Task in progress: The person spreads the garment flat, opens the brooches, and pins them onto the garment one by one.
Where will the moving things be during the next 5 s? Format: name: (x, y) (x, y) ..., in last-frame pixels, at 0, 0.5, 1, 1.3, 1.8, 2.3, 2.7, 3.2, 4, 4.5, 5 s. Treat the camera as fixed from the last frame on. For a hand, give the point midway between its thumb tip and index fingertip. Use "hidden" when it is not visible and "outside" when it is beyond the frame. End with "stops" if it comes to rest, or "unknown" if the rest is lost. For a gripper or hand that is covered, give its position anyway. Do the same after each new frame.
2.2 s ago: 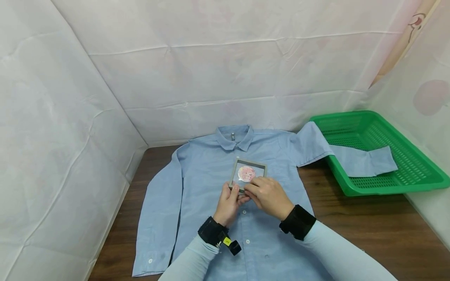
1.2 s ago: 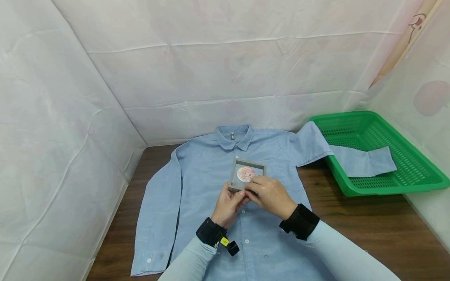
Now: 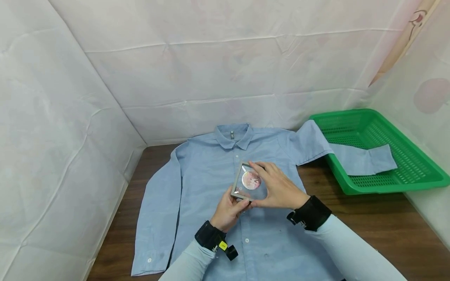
right hand: (249, 185) (250, 184) (251, 186) (252, 187) (252, 187) (250, 187) (250, 188) (260, 187) (264, 188) (265, 188) (266, 184)

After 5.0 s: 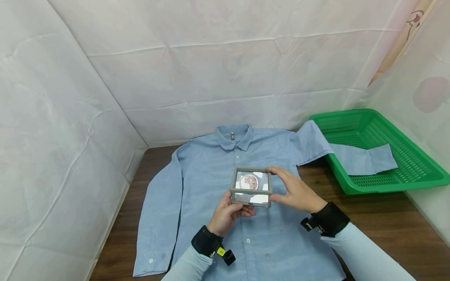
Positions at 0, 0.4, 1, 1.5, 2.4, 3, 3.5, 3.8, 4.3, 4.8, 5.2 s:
gray-framed clear display case: (252, 187) (254, 189) (257, 185) (257, 183) (254, 184) (251, 183) (249, 183) (249, 183) (250, 183) (243, 180) (236, 178)
round pink brooch: (249, 183) (250, 187) (254, 188) (254, 188) (250, 188) (247, 188) (246, 188) (246, 188) (246, 189) (249, 185) (257, 177)
left hand: (243, 196) (242, 201) (245, 203) (246, 202) (239, 199) (238, 200) (237, 200) (237, 200) (237, 200) (232, 198) (226, 196)
right hand: (266, 184) (269, 176) (275, 170) (274, 171) (268, 169) (254, 185) (245, 191) (245, 190) (245, 191) (248, 187) (257, 179)

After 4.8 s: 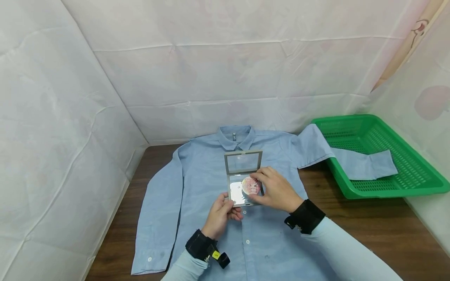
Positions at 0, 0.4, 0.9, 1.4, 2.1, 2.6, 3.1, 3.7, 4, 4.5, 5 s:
gray-framed clear display case: (245, 181) (238, 178) (232, 176) (231, 176) (232, 177) (232, 177) (234, 178) (237, 180) (238, 180) (237, 181) (236, 185)
round pink brooch: (251, 186) (259, 178) (266, 177) (265, 182) (265, 187) stops
left hand: (233, 199) (227, 196) (221, 194) (220, 195) (221, 195) (222, 195) (223, 197) (225, 198) (225, 197) (224, 195) (217, 191)
right hand: (250, 188) (258, 180) (265, 179) (264, 184) (264, 190) (264, 190) (265, 172) (256, 147) (252, 153) (251, 155) (247, 169)

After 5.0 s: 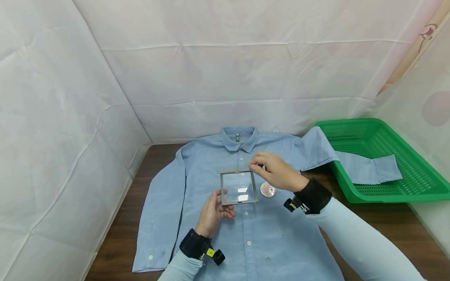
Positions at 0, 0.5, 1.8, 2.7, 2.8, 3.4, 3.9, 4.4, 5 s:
gray-framed clear display case: (238, 187) (238, 186) (238, 185) (237, 186) (237, 186) (234, 185) (229, 181) (203, 170) (157, 154)
left hand: (219, 191) (219, 191) (224, 193) (225, 193) (225, 193) (225, 196) (214, 189) (187, 175) (138, 162)
right hand: (250, 170) (250, 187) (252, 189) (249, 192) (249, 192) (247, 191) (247, 190) (255, 185) (261, 183)

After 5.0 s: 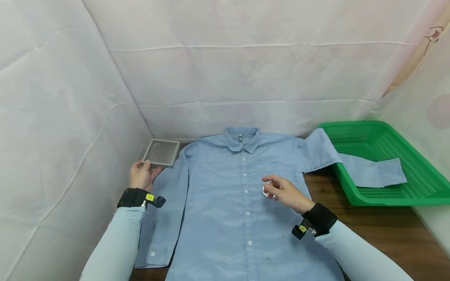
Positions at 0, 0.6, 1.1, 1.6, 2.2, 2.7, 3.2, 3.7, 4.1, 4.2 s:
gray-framed clear display case: (161, 153) (153, 154) (153, 157) stops
left hand: (142, 160) (134, 159) (135, 163) (135, 166) (143, 171) (145, 173) (144, 166) (204, 172) (240, 200) (242, 202)
right hand: (263, 183) (268, 185) (267, 187) (267, 187) (267, 187) (267, 188) (270, 184) stops

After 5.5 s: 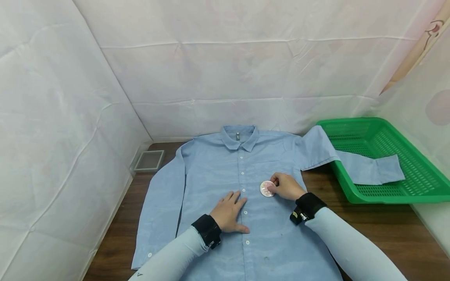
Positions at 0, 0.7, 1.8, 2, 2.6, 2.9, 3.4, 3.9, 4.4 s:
round pink brooch: (268, 189) (268, 184) (253, 185) stops
left hand: (248, 216) (249, 196) (257, 186) (254, 183) stops
right hand: (270, 187) (268, 180) (258, 179) (260, 177) (256, 180) (255, 183) (255, 183) (255, 183) (260, 181)

